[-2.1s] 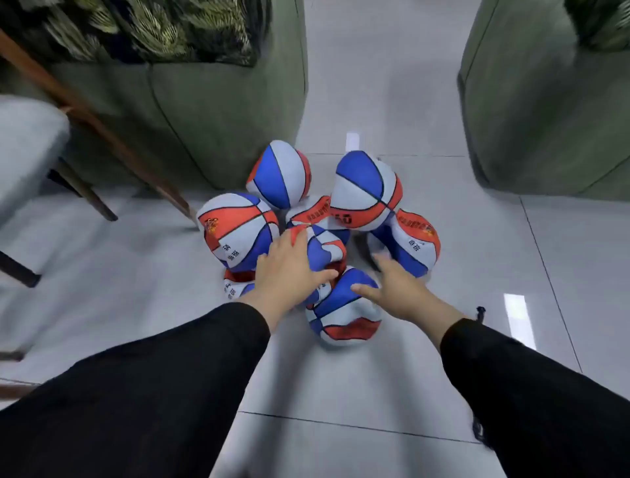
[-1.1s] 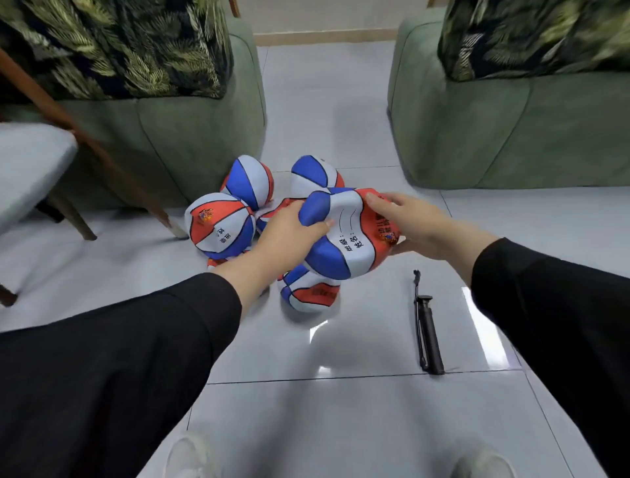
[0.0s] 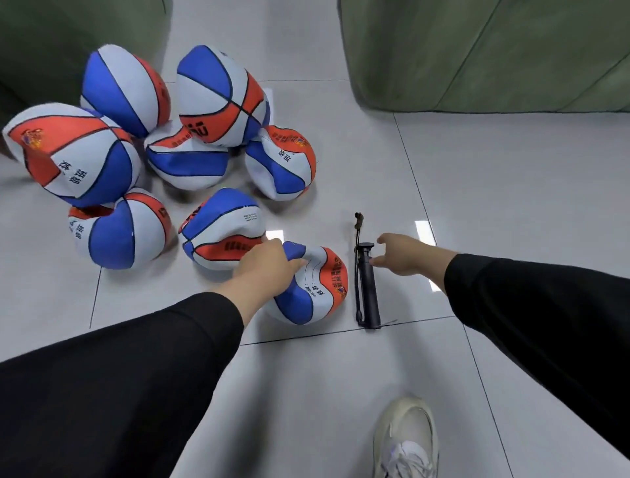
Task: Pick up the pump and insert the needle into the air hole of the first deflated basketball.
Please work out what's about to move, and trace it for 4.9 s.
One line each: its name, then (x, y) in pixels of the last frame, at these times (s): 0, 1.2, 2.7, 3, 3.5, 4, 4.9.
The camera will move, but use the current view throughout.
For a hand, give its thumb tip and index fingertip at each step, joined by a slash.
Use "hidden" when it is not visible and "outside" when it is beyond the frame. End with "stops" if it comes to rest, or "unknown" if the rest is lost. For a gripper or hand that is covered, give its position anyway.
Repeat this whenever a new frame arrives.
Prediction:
red, white and blue basketball: (308, 284) (306, 269) (306, 269) (301, 267) (294, 262) (290, 270) (305, 265)
black hand pump with hose: (368, 285) (337, 229) (347, 252) (349, 260) (347, 274) (349, 287) (356, 296)
left hand: (300, 256)/(279, 253) (301, 155)/(318, 168) (298, 231)/(279, 213) (304, 281)/(264, 256) (301, 287)/(275, 235) (304, 294)/(278, 245) (300, 282)/(280, 243)
right hand: (371, 259)/(383, 241) (307, 198)/(307, 182) (347, 188)/(340, 195) (319, 205)/(320, 214) (317, 214)/(315, 221) (317, 226)/(316, 233) (326, 220)/(328, 226)

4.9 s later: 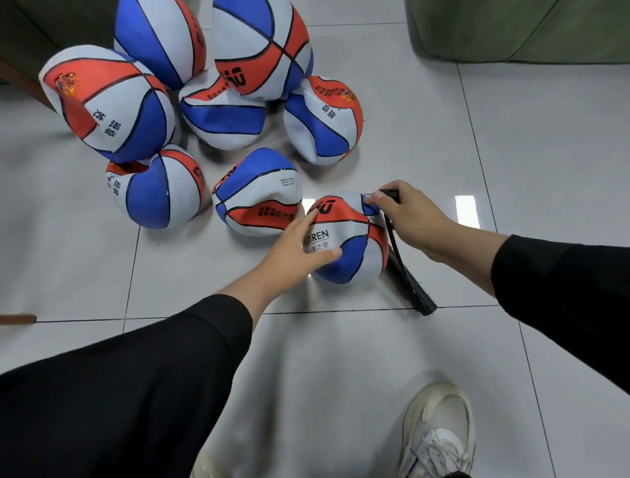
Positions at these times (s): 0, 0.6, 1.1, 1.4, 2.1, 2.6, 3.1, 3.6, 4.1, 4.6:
red, white and blue basketball: (345, 238) (356, 230) (354, 209) (355, 216) (345, 242) (345, 245) (346, 246) (347, 246) (350, 245) (344, 242)
black hand pump with hose: (404, 276) (406, 270) (412, 264) (394, 278) (398, 289) (403, 280) (406, 285) (407, 278) (415, 273) (406, 267)
left hand: (339, 255)/(319, 211) (350, 244)/(332, 196) (351, 200)/(320, 183) (359, 229)/(322, 183) (359, 258)/(327, 201) (360, 255)/(329, 202) (363, 256)/(332, 202) (366, 259)/(335, 204) (371, 252)/(343, 203) (360, 250)/(333, 200)
right hand: (374, 188)/(374, 195) (389, 172)/(386, 179) (397, 171)/(396, 179) (401, 168)/(398, 178) (395, 205)/(387, 204) (373, 218)/(367, 217) (377, 217)/(372, 218) (368, 216)/(366, 216) (370, 219)/(364, 212) (368, 215)/(375, 218)

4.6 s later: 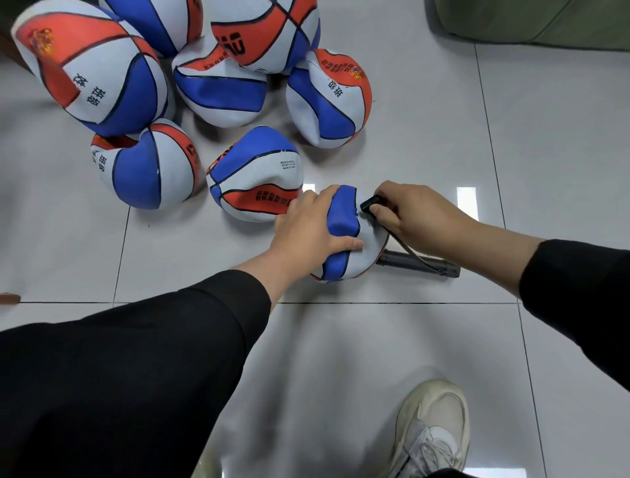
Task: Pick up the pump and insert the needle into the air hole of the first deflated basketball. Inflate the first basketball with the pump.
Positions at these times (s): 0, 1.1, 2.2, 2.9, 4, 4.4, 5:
red, white and blue basketball: (346, 233) (333, 237) (355, 237) (315, 274) (262, 357) (227, 349) (234, 378)
black hand pump with hose: (411, 261) (394, 262) (408, 291) (437, 232) (385, 310) (400, 316) (373, 362)
left hand: (363, 241)/(336, 186) (358, 245)/(336, 190) (359, 262)/(339, 193) (336, 251)/(293, 201) (322, 315)/(305, 251) (290, 318)/(263, 245) (293, 340)/(285, 292)
right hand: (374, 204)/(380, 208) (345, 227)/(361, 235) (392, 274)/(383, 264) (411, 218)/(409, 204) (370, 299)/(356, 275) (402, 279)/(424, 277) (380, 334)/(407, 334)

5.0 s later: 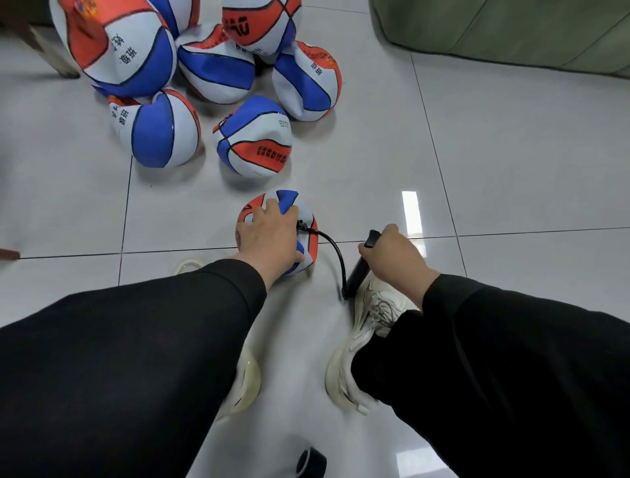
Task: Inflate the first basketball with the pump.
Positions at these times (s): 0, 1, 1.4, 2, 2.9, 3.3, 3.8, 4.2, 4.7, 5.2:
red, white and blue basketball: (282, 233) (277, 225) (278, 229) (285, 233) (342, 145) stops
black hand pump with hose: (361, 266) (366, 282) (363, 299) (350, 302) (387, 194) (360, 222) (341, 185) (345, 180) (338, 175) (339, 174)
left hand: (299, 254)/(290, 218) (301, 241)/(280, 201) (298, 242)/(256, 186) (295, 250)/(278, 199) (346, 175)/(332, 196) (362, 195)/(362, 203) (324, 147)/(332, 164) (339, 148)/(342, 163) (327, 148)/(330, 158) (332, 141)/(337, 156)
right hand: (365, 244)/(384, 241) (376, 260)/(387, 267) (381, 308)/(383, 295) (354, 302)/(364, 299) (397, 207)/(392, 207) (390, 223)/(384, 236) (361, 178)/(375, 184) (364, 178)/(374, 181) (376, 175)/(379, 167) (365, 170)/(361, 180)

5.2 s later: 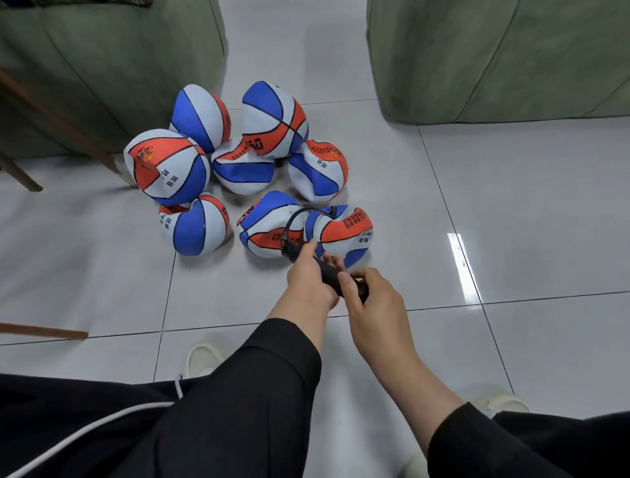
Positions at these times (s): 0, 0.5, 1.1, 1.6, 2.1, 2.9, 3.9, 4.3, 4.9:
black hand pump with hose: (328, 271) (335, 278) (330, 271) (323, 260) (335, 267) (341, 272) (344, 264) (327, 259) (335, 255)
left hand: (324, 238)/(329, 251) (330, 253)/(329, 262) (324, 241)/(321, 251) (314, 231)/(310, 239) (331, 243)/(332, 250) (338, 248)/(339, 253) (344, 232)/(345, 243) (322, 229)/(314, 236) (328, 224)/(319, 234)
right hand: (344, 272)/(346, 278) (357, 270)/(360, 261) (341, 270)/(353, 254) (340, 263)/(352, 248) (355, 254)/(360, 247) (363, 267)/(360, 259) (356, 264)/(354, 246) (363, 263)/(356, 248) (365, 260)/(359, 246)

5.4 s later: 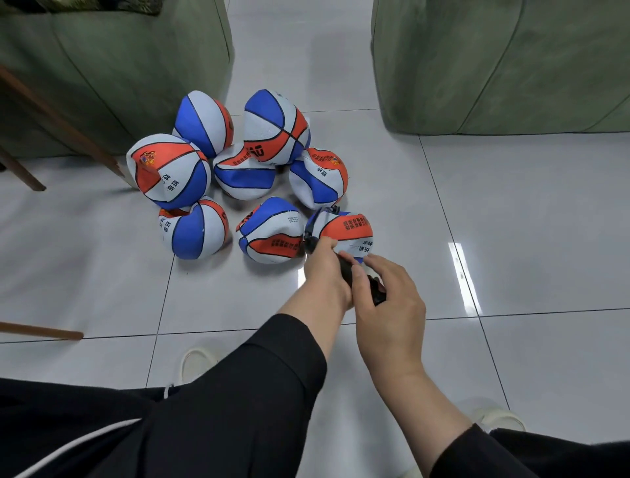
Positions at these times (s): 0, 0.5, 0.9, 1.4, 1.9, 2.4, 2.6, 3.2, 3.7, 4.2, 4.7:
black hand pump with hose: (346, 270) (323, 263) (324, 266) (357, 274) (333, 260) (352, 266) (334, 260) (355, 268) (322, 259) (342, 264) (350, 268)
left hand: (345, 243)/(341, 250) (313, 225)/(310, 234) (319, 240)/(317, 242) (352, 258)/(345, 249) (325, 234)/(319, 231) (351, 243)/(347, 245) (328, 231)/(324, 233) (346, 239)/(344, 244) (308, 224)/(304, 230) (335, 235)/(332, 239) (347, 242)/(343, 249)
right hand: (361, 267)/(361, 257) (364, 273)/(359, 261) (363, 279)/(359, 265) (377, 275)/(372, 262) (365, 276)/(368, 263) (368, 263)/(370, 248) (369, 268)/(373, 251) (375, 265)/(371, 260) (365, 268)/(358, 257) (357, 268)/(355, 259) (364, 262)/(364, 249)

